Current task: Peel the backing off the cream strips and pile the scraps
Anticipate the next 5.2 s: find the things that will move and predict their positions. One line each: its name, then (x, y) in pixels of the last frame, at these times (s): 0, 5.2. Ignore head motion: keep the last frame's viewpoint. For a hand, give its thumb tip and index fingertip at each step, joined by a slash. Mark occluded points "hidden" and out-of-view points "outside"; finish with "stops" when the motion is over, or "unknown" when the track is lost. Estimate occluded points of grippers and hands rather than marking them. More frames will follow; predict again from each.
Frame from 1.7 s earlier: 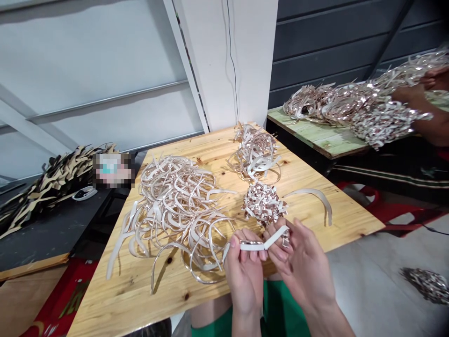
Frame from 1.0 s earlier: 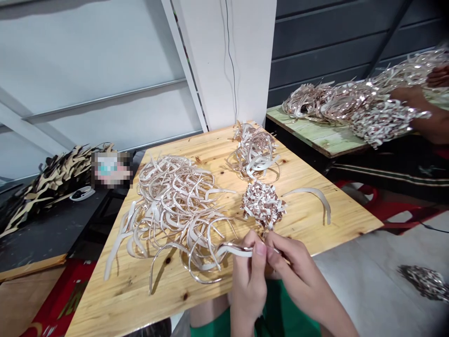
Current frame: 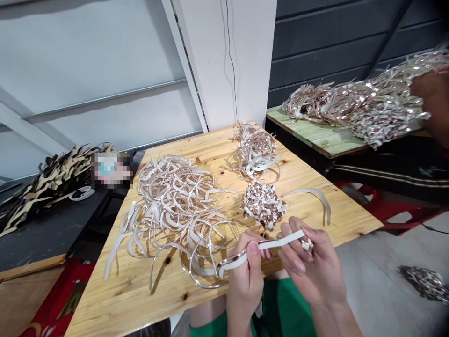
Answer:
right hand: (301, 225)/(312, 254) (324, 217)/(325, 228)

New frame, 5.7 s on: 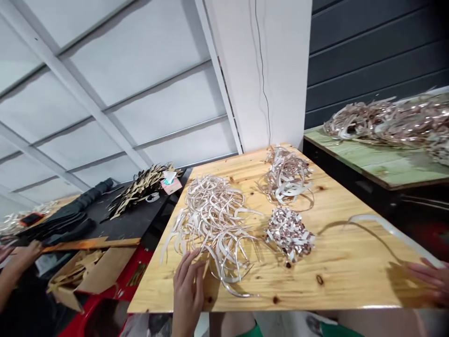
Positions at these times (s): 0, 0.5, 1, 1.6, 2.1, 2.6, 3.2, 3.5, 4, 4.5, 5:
cream strip with metallic edge: (317, 250) (261, 265) (250, 268) (256, 280) (277, 291) (260, 279) (238, 265) (298, 307) (287, 295) (286, 293) (277, 282)
left hand: (198, 268)/(206, 261) (275, 285)/(276, 272) (266, 264)/(275, 272) (267, 271)/(276, 268) (286, 277)/(294, 270) (277, 271)/(289, 274) (270, 268)/(278, 287) (286, 287)/(284, 321) (286, 296)/(298, 329) (273, 280)/(293, 311) (261, 270)/(279, 301)

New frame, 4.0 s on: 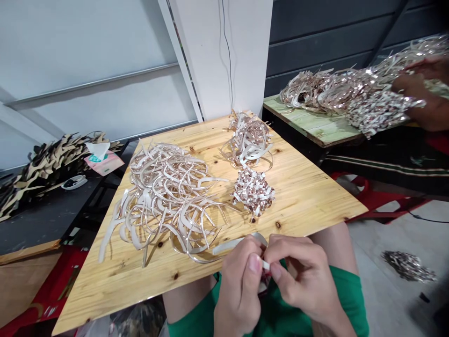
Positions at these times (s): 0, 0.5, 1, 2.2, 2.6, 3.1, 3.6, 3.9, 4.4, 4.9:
cream strip with metallic edge: (255, 251) (255, 249) (246, 241) (260, 243) (265, 239) (263, 241) (260, 242) (238, 237) (232, 254) (235, 254)
left hand: (255, 253)/(267, 277) (242, 241)/(261, 263) (229, 236)/(248, 259) (245, 225)/(253, 257) (238, 223)/(247, 249) (253, 231)/(260, 250) unknown
right hand: (264, 261)/(268, 283) (272, 246)/(275, 262) (279, 226)/(273, 242) (286, 228)/(292, 257) (306, 226)/(308, 254) (291, 220)/(298, 249) (312, 224)/(316, 248) (317, 217)/(283, 227) (250, 239)/(254, 259) (259, 232)/(260, 253)

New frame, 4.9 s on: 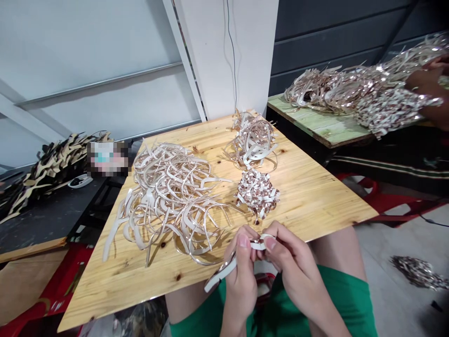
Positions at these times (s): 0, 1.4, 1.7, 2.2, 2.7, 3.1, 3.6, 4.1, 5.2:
cream strip with metallic edge: (239, 257) (239, 259) (240, 256) (253, 249) (247, 259) (254, 267) (260, 280) (228, 305) hidden
left hand: (240, 233)/(256, 255) (251, 244)/(261, 266) (246, 240)/(264, 267) (231, 241)/(255, 266) (263, 244)/(273, 272) (275, 250)/(283, 275) (278, 259)/(283, 282) (247, 274)/(261, 291) (202, 162)/(200, 176)
right hand: (264, 235)/(265, 257) (262, 243)/(271, 267) (269, 233)/(275, 256) (281, 231)/(287, 255) (288, 239)/(292, 263) (306, 233)/(319, 259) (329, 236)/(338, 253) (267, 271)/(272, 273) (257, 180)/(259, 185)

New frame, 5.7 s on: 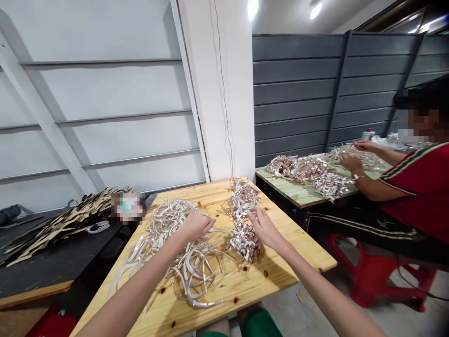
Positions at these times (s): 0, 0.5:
left hand: (216, 225)/(213, 223) (246, 213)/(249, 204)
right hand: (248, 214)/(247, 214) (186, 196)/(191, 183)

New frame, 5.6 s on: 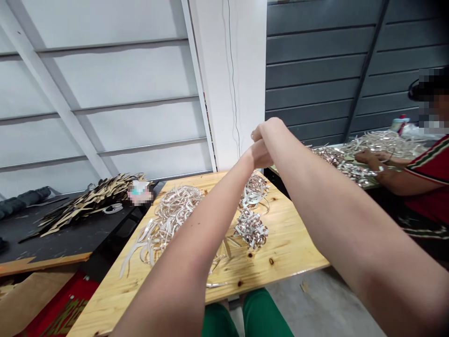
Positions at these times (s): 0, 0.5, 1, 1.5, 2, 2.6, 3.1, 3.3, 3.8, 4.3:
cream strip with metallic edge: hidden hidden (282, 212) (285, 243) (241, 248) (240, 251) (250, 254) (251, 257) (237, 253) (244, 255)

